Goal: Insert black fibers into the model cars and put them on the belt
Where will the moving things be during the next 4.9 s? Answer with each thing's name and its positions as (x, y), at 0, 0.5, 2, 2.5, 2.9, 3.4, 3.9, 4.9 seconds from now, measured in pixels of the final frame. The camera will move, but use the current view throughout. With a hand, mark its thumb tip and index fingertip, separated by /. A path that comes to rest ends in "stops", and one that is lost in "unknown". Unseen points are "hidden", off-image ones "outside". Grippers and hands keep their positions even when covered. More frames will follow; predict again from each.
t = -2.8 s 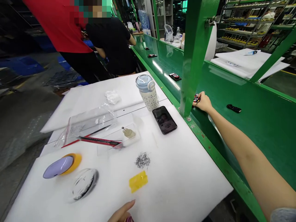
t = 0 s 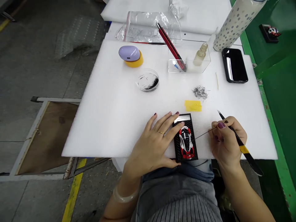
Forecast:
red and white model car on black base: (185, 139) (186, 140) (192, 139) (192, 141) (191, 141) (191, 142) (192, 142) (194, 144)
black tweezers with yellow band: (242, 146) outside (233, 67) (231, 68) (248, 71) (234, 103) (248, 109) (224, 129)
thin glue needle with dark knob: (209, 131) (252, 25) (218, 36) stops
tiny black fiber: hidden hidden hidden hidden (207, 84) (200, 103) (204, 106) (193, 131)
left hand: (183, 165)/(182, 124) (182, 168)/(183, 124) (194, 182)/(185, 121) (196, 184)/(185, 122) (197, 181)/(186, 123) (197, 180)/(186, 123) (198, 182)/(186, 123) (195, 159)/(186, 122)
right hand: (216, 122)/(223, 130) outside/(279, 22) (208, 74)/(214, 78) (208, 75)/(213, 79) (219, 74)/(222, 83) (207, 101)/(212, 105) (223, 105)/(227, 111) (212, 126)/(217, 134)

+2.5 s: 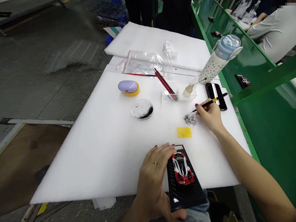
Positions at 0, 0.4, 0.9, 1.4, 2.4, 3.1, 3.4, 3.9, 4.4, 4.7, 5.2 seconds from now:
red and white model car on black base: (183, 174) (183, 177) (184, 180) (184, 179) (184, 176) (183, 176) (183, 176) (191, 180) (221, 187) (225, 187) (223, 190)
black tweezers with yellow band: (212, 102) (223, 110) (216, 134) (226, 144) (209, 163) (209, 163) (209, 163) (233, 168) (239, 187) (242, 175) (238, 184)
tiny black fiber: hidden (194, 116) (189, 132) (192, 137) (184, 164) (183, 165) (184, 165) hidden hidden hidden hidden
left hand: outside/(177, 152) outside/(177, 153) outside/(177, 154) outside/(178, 154) (186, 199)/(177, 153) (182, 186)/(177, 153) (183, 187)/(177, 153) (206, 218)/(181, 155) (227, 195)/(198, 161) (209, 180)/(201, 161) (208, 194)/(203, 160)
right hand: (195, 105)/(199, 109) (203, 111)/(206, 115) (195, 132)/(200, 134) (207, 140)/(211, 142) (200, 160)/(204, 167) (198, 161)/(204, 169) (198, 162)/(204, 169) (226, 159)/(221, 162) (215, 176)/(220, 171) (219, 172)/(224, 165) (222, 183)/(230, 175)

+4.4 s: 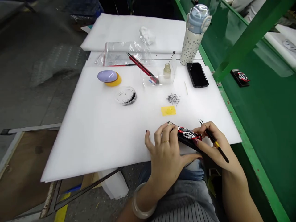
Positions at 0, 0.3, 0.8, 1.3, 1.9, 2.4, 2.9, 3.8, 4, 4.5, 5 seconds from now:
red and white model car on black base: (187, 136) (193, 137) (194, 141) (272, 128) (285, 153) (285, 153) (285, 153) hidden hidden hidden hidden
red and white model car on black base: (240, 77) (240, 77) (240, 77) (240, 77) (245, 89) (241, 105) (166, 143) (160, 147) stops
black tweezers with yellow band: (215, 142) (217, 133) (213, 141) (286, 147) (255, 91) (271, 135) (205, 119) (176, 65) (180, 72) (191, 112) (187, 112)
thin glue needle with dark knob: (171, 58) (171, 58) (171, 58) (171, 58) (171, 58) (171, 58) (171, 58) (167, 58) (163, 56) (168, 122) (166, 122)
left hand: (203, 149)/(179, 129) (191, 143)/(183, 129) (189, 153)/(184, 127) (172, 143)/(172, 131) (173, 142)/(172, 131) (179, 137)/(180, 133) (153, 145)/(159, 151) (151, 150)/(156, 155) stops
right hand: (195, 138)/(200, 134) (198, 134)/(203, 129) (201, 142)/(206, 135) (268, 132)/(284, 137) (248, 95)/(253, 91) (243, 114)/(262, 118) (180, 102)/(182, 106) (166, 57)/(168, 62) (167, 56)/(173, 64) (164, 106)/(181, 113) (165, 105)/(181, 113)

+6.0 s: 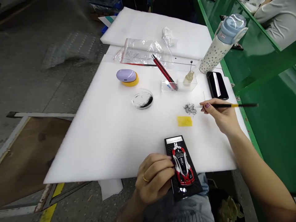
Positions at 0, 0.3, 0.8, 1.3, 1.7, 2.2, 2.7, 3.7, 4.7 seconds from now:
black tweezers with yellow band: (229, 105) (218, 104) (219, 104) (215, 117) (215, 118) (215, 146) (210, 147) stops
tiny black fiber: hidden hidden (195, 115) (188, 120) (188, 120) (188, 149) (182, 154) stops
left hand: (173, 173)/(175, 171) (173, 172)/(174, 171) (175, 172)/(175, 172) (174, 172)/(175, 172) (175, 171)/(174, 172) (169, 163)/(173, 166) stops
right hand: (202, 104)/(202, 105) (197, 108)/(206, 110) (196, 109)/(205, 111) (191, 120)/(201, 121) (191, 119)/(201, 121) (199, 146)/(209, 153) (194, 151)/(204, 155) stops

